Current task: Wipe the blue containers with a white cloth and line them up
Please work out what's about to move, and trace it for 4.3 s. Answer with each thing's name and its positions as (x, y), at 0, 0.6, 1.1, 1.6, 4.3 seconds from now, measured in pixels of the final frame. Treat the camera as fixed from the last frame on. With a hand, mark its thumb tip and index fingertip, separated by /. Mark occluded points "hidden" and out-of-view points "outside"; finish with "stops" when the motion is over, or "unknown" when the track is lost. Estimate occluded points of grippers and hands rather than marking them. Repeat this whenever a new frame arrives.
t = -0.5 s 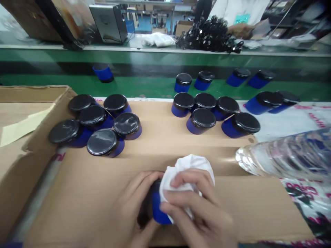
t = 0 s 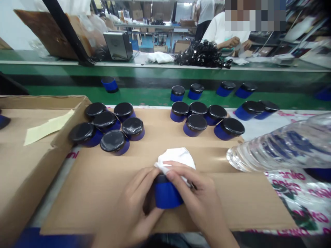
blue container with black lid: (168, 192) (156, 198) (159, 195) (165, 190) (167, 210)
white cloth: (176, 164) (164, 173) (167, 169) (181, 177) (203, 166)
left hand: (158, 196)/(163, 171) (153, 196)/(161, 172) (161, 197)/(165, 171) (155, 195)/(161, 171) (168, 227)/(168, 186)
right hand: (169, 173)/(162, 171) (163, 197)/(152, 191) (149, 206)/(143, 190) (183, 196)/(175, 179) (203, 171)/(201, 149)

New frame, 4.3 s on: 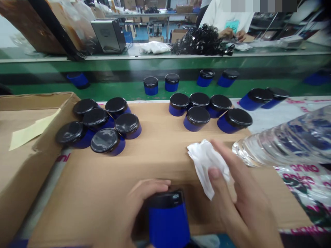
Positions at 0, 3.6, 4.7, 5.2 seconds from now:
blue container with black lid: (168, 219) (163, 207) (166, 209) (171, 216)
white cloth: (208, 165) hidden hidden (207, 175)
left hand: (170, 239)/(168, 191) (162, 196)/(176, 180) (164, 212)/(173, 183) (164, 228)/(169, 195)

